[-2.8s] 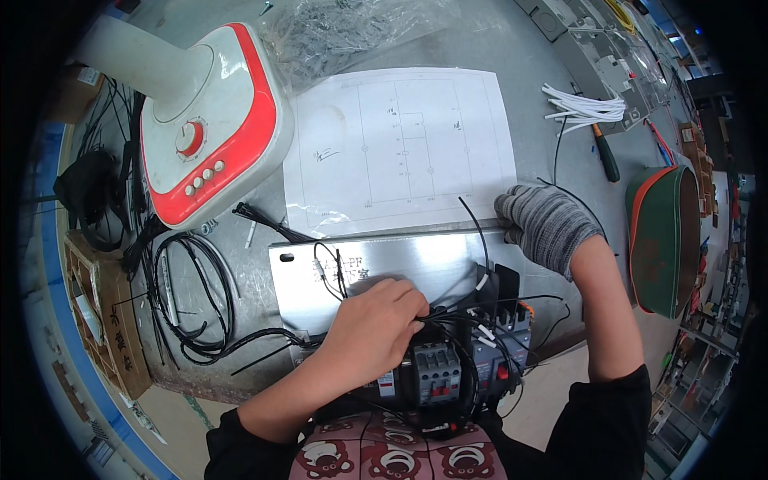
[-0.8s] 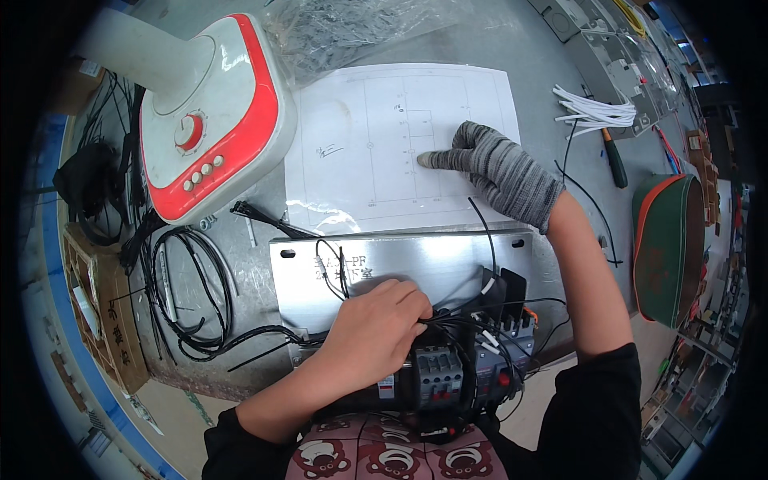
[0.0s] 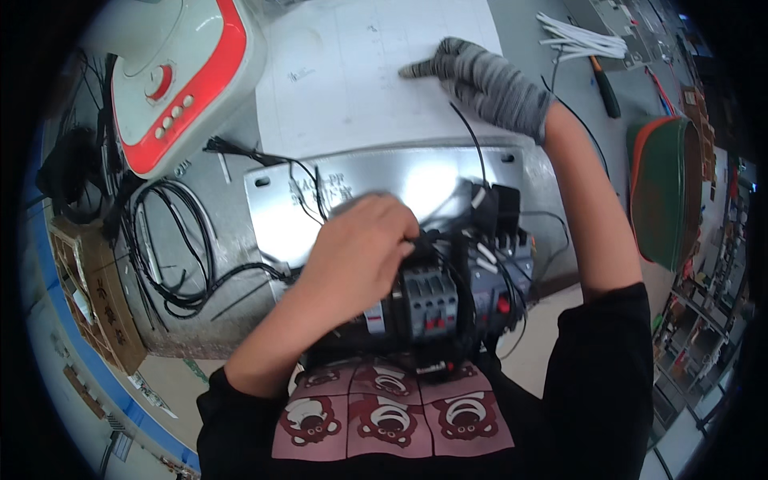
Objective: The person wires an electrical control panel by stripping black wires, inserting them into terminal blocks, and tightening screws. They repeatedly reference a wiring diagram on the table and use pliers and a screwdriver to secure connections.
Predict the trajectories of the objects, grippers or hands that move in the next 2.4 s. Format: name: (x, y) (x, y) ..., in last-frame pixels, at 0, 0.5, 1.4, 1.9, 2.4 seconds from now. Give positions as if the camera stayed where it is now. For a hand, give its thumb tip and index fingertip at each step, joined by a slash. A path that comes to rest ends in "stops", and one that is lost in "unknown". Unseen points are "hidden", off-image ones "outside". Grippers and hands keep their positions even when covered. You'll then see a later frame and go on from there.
bunch of black wires with white marker sleeves: (428, 236) (429, 232) (436, 229) (451, 221) (455, 205)
left hand: (404, 248)/(406, 232) (397, 241)/(393, 228) (401, 244)/(408, 228) (422, 233)/(420, 219) (425, 211)/(421, 200)
right hand: (452, 83)/(409, 75) (591, 209)/(583, 185) (476, 203)/(474, 192) (480, 175)/(471, 176) (481, 161)/(473, 162)

